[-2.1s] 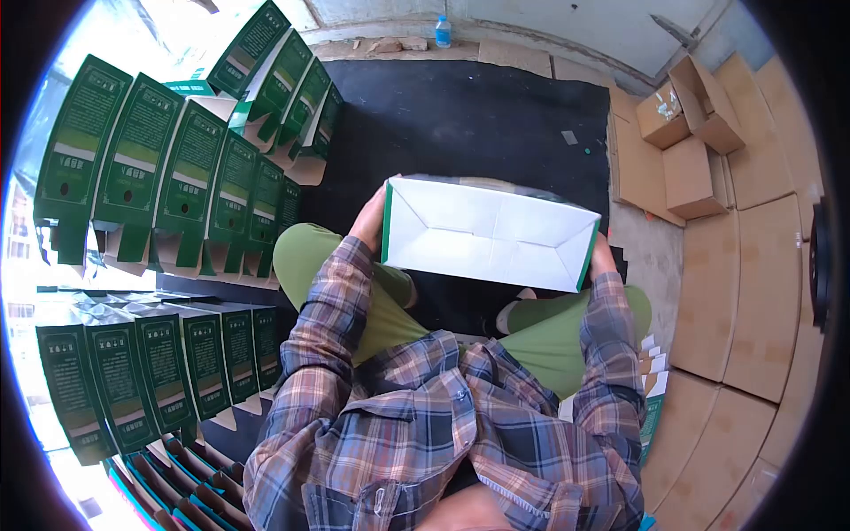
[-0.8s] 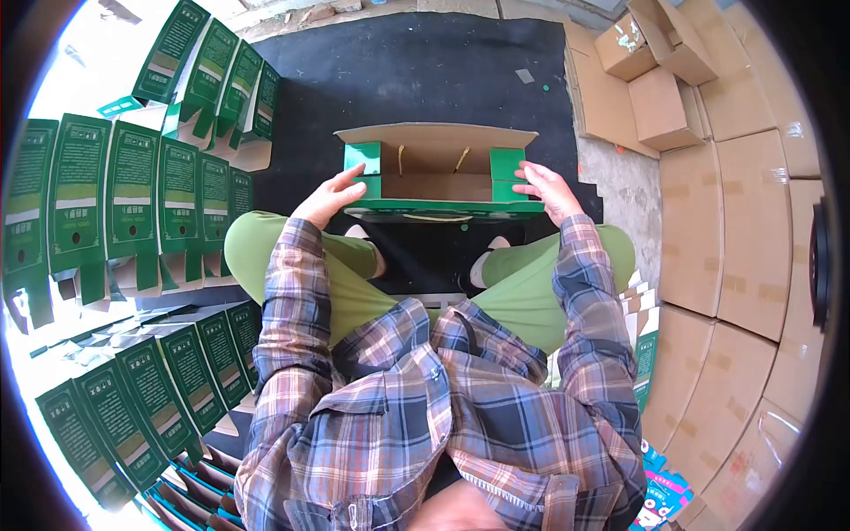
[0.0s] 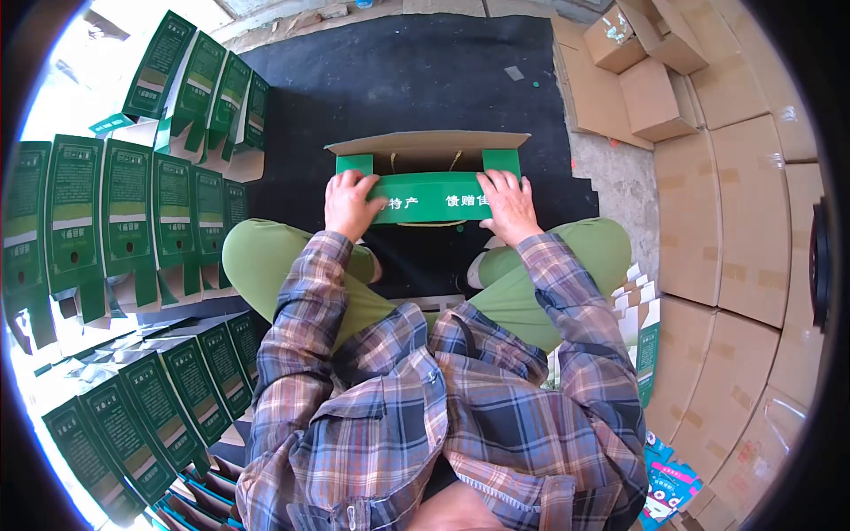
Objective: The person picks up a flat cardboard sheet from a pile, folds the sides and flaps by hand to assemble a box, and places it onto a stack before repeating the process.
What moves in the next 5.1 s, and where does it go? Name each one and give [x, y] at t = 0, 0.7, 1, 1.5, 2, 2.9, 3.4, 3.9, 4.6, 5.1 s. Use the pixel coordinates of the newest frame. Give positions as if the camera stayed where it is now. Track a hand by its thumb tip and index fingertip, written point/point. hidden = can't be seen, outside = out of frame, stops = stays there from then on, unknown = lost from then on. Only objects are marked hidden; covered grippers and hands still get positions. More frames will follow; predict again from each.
green and white cardboard gift box: [428, 183] [421, 179] [422, 175] [423, 175] [389, 131] hidden hidden hidden hidden hidden
green and white cardboard gift box: [635, 339] [635, 339] [635, 339] [635, 339] [635, 339] [635, 339] [635, 339] [635, 339] [635, 339] [622, 383]
left hand: [381, 198]/[377, 175] [378, 219]/[383, 177] [379, 219]/[382, 173] [386, 223]/[393, 174] [375, 196]/[342, 148] unknown
right hand: [486, 218]/[482, 172] [481, 215]/[474, 172] [481, 217]/[472, 169] [477, 221]/[470, 166] [543, 154]/[551, 131] [533, 143]/[531, 129] [566, 138]/[563, 125] [588, 126]/[587, 113] [595, 281]/[596, 274] [563, 364]/[561, 362]

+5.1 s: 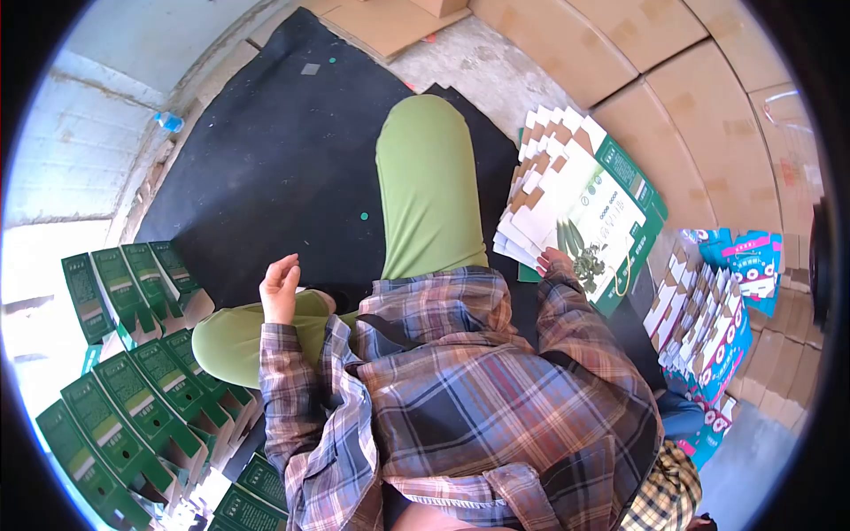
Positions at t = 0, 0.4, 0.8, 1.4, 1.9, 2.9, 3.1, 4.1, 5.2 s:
green and white cardboard gift box: [591, 219] [595, 210] [593, 204] [548, 82] [237, 196] [221, 227] [207, 222] [236, 221] [223, 237]
left hand: [296, 264]/[295, 252] [297, 267]/[295, 259] [304, 269]/[302, 259] [278, 255]/[277, 246] [180, 283]/[168, 269] [205, 286]/[200, 281] [176, 296]/[179, 287] [204, 263]/[204, 253] [233, 290]/[197, 274]
right hand: [547, 244]/[546, 244] [545, 244]/[536, 244] [567, 232]/[554, 228] [569, 157]/[558, 145] [427, 100]/[399, 112] [310, 121]/[305, 68] [328, 119]/[311, 78] [343, 134]/[331, 97] [306, 154]/[311, 145]

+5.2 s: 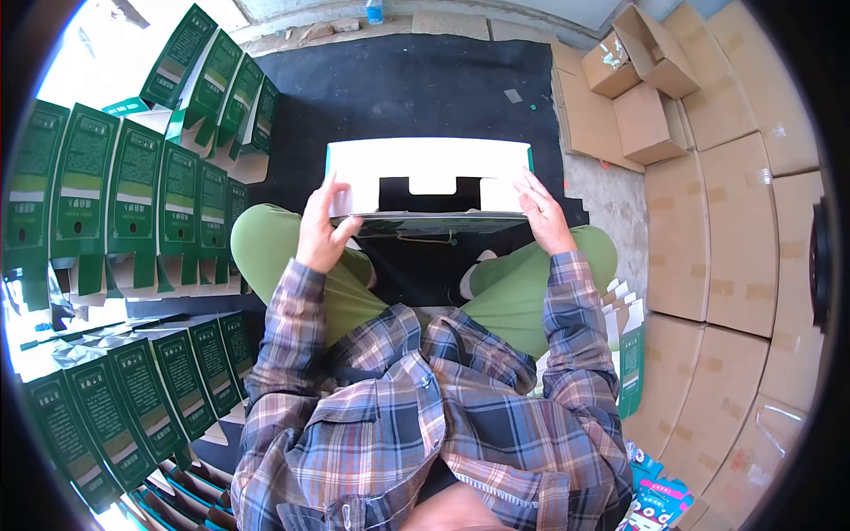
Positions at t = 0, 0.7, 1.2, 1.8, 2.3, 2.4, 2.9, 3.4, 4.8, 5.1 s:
green and white cardboard gift box: [428, 186] [433, 187] [433, 185] [449, 152] [432, 162] [434, 171] [437, 169] [434, 173] [425, 170] [423, 171]
left hand: [356, 216]/[339, 169] [396, 219]/[386, 183] [366, 189]/[356, 164] [308, 146]/[329, 153] [331, 172]/[339, 174] [334, 172]/[340, 179] [350, 174]/[340, 153] [366, 193]/[351, 154] [388, 204]/[389, 161] [387, 206]/[390, 165]
right hand: [521, 192]/[516, 181] [485, 223]/[489, 185] [514, 186]/[524, 166] [556, 153]/[541, 151] [519, 184]/[515, 179] [523, 183]/[517, 179] [520, 179]/[525, 167] [504, 190]/[516, 164] [488, 209]/[487, 166] [487, 205]/[483, 167]

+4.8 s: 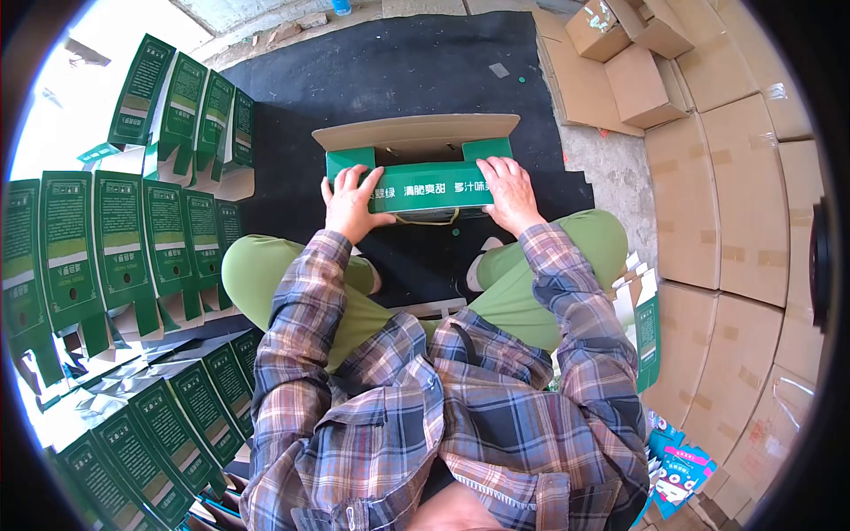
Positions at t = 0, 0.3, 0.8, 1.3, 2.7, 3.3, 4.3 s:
green and white cardboard gift box: [418, 170] [414, 171] [396, 171] [280, 126] [294, 372] [292, 371] [282, 368]
left hand: [385, 210]/[379, 166] [384, 212]/[381, 169] [376, 217]/[378, 174] [337, 170]/[293, 132] [320, 407]/[322, 397] [314, 400]/[321, 386] [295, 402]/[303, 391]
right hand: [488, 202]/[482, 158] [486, 198]/[478, 160] [481, 205]/[470, 154] [516, 138]/[538, 108] [497, 151]/[496, 136] [584, 122]/[581, 106] [588, 139]/[587, 126]

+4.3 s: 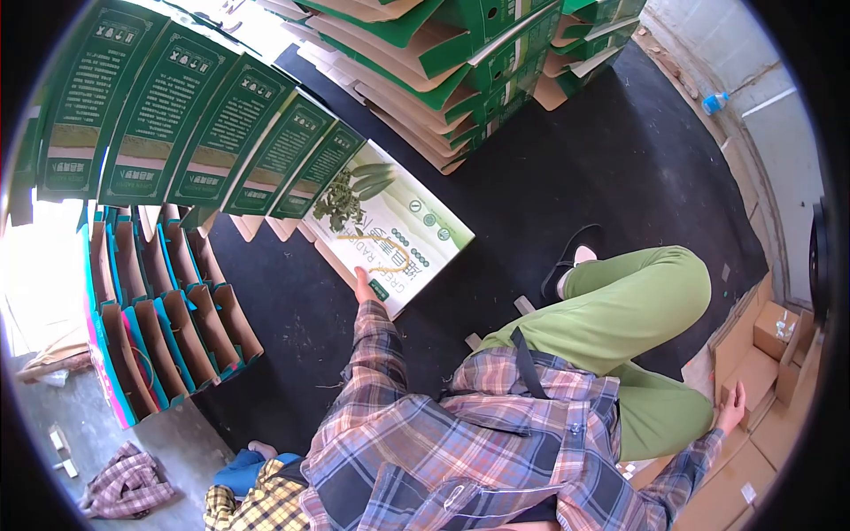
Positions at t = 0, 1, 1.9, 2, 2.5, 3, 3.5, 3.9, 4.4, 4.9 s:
green and white cardboard gift box: [388, 228] [361, 205] [427, 215] stops
green and white cardboard gift box: [613, 502] [613, 502] [570, 493] [566, 490] [572, 498] [723, 463] [768, 393] [760, 365] [760, 376] [772, 362]
left hand: [356, 262]/[369, 262] [337, 221]/[342, 232] [632, 163]/[646, 145] [690, 208]/[708, 199] [673, 264]/[685, 262] [683, 250]/[691, 239] [694, 175]/[698, 168] [681, 208]/[681, 191] [665, 261]/[673, 252] [672, 167]/[664, 152]
right hand: [734, 386]/[740, 378] [679, 444]/[685, 440] [539, 467]/[536, 462] [536, 460]/[531, 453] [556, 486]/[559, 476] [664, 507]/[670, 496] [729, 408]/[723, 396] [742, 376]/[739, 380] [734, 350]/[759, 368] [733, 386]/[754, 369]

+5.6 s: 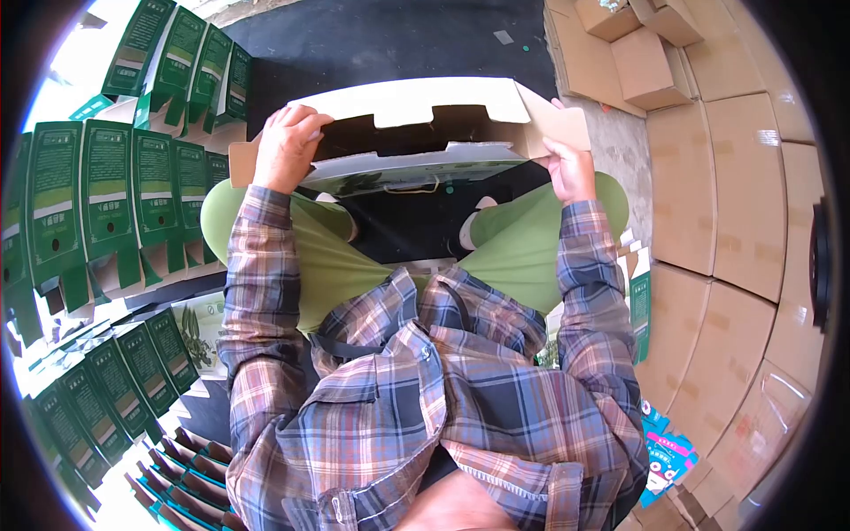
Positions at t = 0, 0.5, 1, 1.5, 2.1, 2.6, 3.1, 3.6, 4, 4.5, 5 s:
green and white cardboard gift box: [418, 135] [397, 132] [397, 131] [400, 135] [402, 135] [408, 99] [413, 130] [408, 134] [418, 135] stops
left hand: [319, 131]/[330, 114] [317, 135]/[322, 120] [320, 142]/[300, 111] [364, 166]/[349, 135] [276, 121]/[297, 128] [265, 123]/[287, 118] [300, 139]/[310, 143] [329, 145]/[311, 130] [335, 148]/[313, 129] [341, 156]/[316, 135] [348, 178]/[328, 143]
right hand: [549, 137]/[555, 100] [498, 126]/[497, 108] [506, 110]/[497, 100] [471, 169]/[478, 119] [510, 116]/[500, 124] [540, 96]/[528, 99] [514, 143]/[508, 139] [465, 160]/[468, 138] [459, 158]/[457, 145] [551, 115]/[545, 113] [531, 128]/[525, 112]

